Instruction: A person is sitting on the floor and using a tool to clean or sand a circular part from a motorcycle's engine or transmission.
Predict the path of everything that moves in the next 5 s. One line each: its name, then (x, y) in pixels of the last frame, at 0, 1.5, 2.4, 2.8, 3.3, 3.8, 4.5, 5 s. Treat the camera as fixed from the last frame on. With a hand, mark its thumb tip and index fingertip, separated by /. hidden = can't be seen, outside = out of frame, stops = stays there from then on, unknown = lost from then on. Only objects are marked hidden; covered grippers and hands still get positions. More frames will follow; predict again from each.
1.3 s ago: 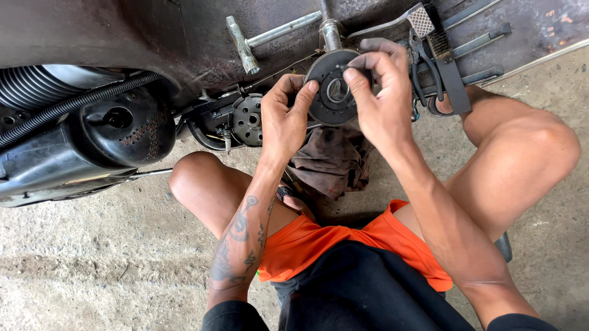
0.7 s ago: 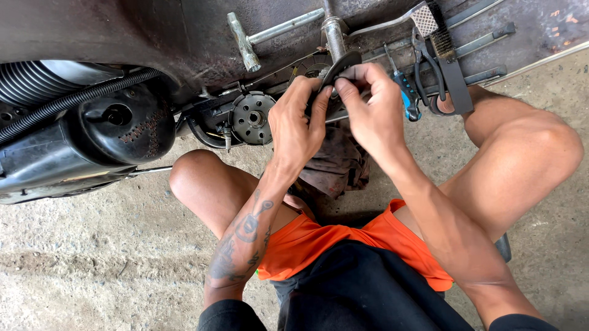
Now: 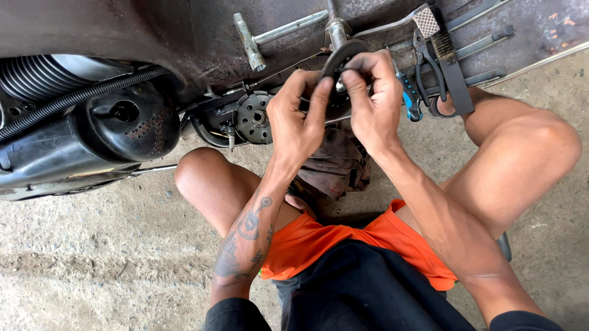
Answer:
dark round metal clutch plate with center hole: (342, 79) (340, 81) (350, 78) (340, 74) (359, 83) (344, 84) (346, 74) (336, 74)
left hand: (328, 82)/(328, 84) (325, 82)/(323, 84) (333, 82)/(334, 82) (314, 77)/(315, 81) (337, 80)/(341, 77) (326, 79)/(330, 79) (333, 82)/(333, 77) (309, 75)/(315, 75)
right hand: (347, 71)/(349, 71) (342, 74)/(347, 69) (346, 70)/(351, 69) (373, 54)/(377, 48) (381, 53)/(383, 51) (346, 77)/(351, 72) (350, 71)/(352, 68) (374, 54)/(380, 41)

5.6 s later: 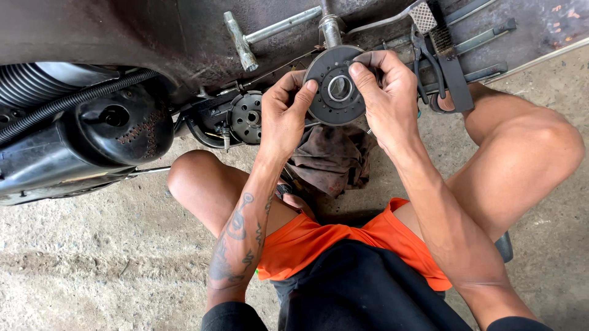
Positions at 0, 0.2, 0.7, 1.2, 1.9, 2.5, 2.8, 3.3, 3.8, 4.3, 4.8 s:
small dark piece of sandpaper: (353, 63) (340, 71) hidden hidden hidden (352, 63) stops
left hand: (314, 82)/(320, 77) (308, 80)/(314, 79) (315, 85)/(312, 91) (324, 87)/(321, 94) (320, 85)/(319, 89) (302, 80)/(307, 84) (317, 85)/(320, 77) (310, 83)/(319, 81) (313, 82)/(315, 88) (314, 84)/(317, 88) (312, 83)/(316, 80)
right hand: (354, 65)/(353, 62) (343, 76)/(344, 70) (333, 77)/(337, 75) (344, 80)/(342, 79) (336, 78)/(343, 74) (351, 67)/(356, 60) (354, 63)/(358, 61) (350, 68)/(352, 64) (331, 80)/(335, 77) (346, 75)/(350, 75) (352, 66)/(354, 62)

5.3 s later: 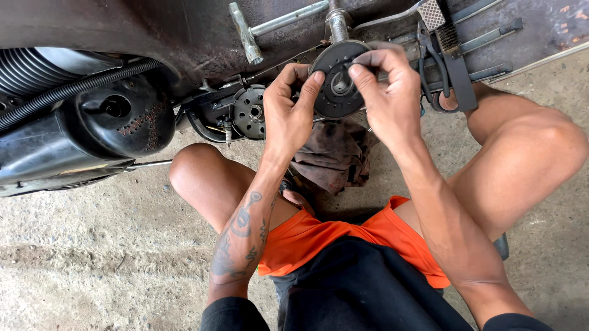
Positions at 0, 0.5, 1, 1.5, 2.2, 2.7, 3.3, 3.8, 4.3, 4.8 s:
dark round metal clutch plate with center hole: (341, 80) (344, 88) (338, 87) (344, 82) (343, 92) (340, 92) (345, 93) (309, 76) (281, 78) (264, 70)
small dark piece of sandpaper: (350, 66) (383, 48) (426, 24) (373, 59) (353, 63) (351, 63) (358, 63) (387, 47) hidden hidden
left hand: (318, 74)/(320, 79) (327, 77)/(331, 79) (311, 77)/(318, 79) (328, 73)/(324, 78) (317, 65)/(318, 89) (338, 73)/(341, 73) (337, 75)/(344, 69) (278, 66)/(308, 54) (237, 69)/(279, 53) (235, 62)/(238, 57)
right hand: (353, 70)/(356, 64) (347, 75)/(351, 74) (417, 30)/(423, 23) (366, 64)/(367, 59) (355, 66)/(357, 64) (352, 67)/(355, 64) (361, 67)/(362, 65) (371, 59)/(375, 50) unknown

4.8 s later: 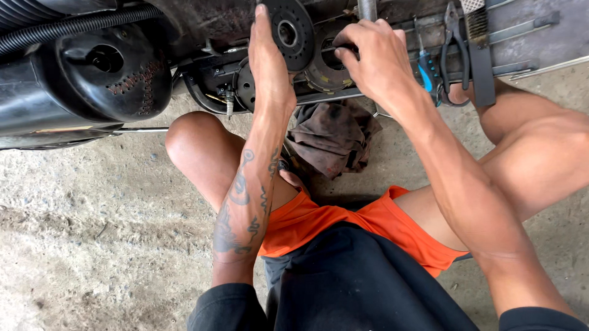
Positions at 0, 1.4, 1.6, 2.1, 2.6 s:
dark round metal clutch plate with center hole: (287, 33) (364, 54) (379, 60) (433, 60) (356, 59)
left hand: (257, 18)/(255, 14) (314, 27)/(362, 27) (339, 31)/(379, 31) (393, 31)/(427, 39) (317, 43)/(350, 32)
right hand: (338, 51)/(340, 46) (368, 60)/(389, 16) (402, 52)/(406, 25) (470, 61)/(470, 47) (421, 46)/(444, 20)

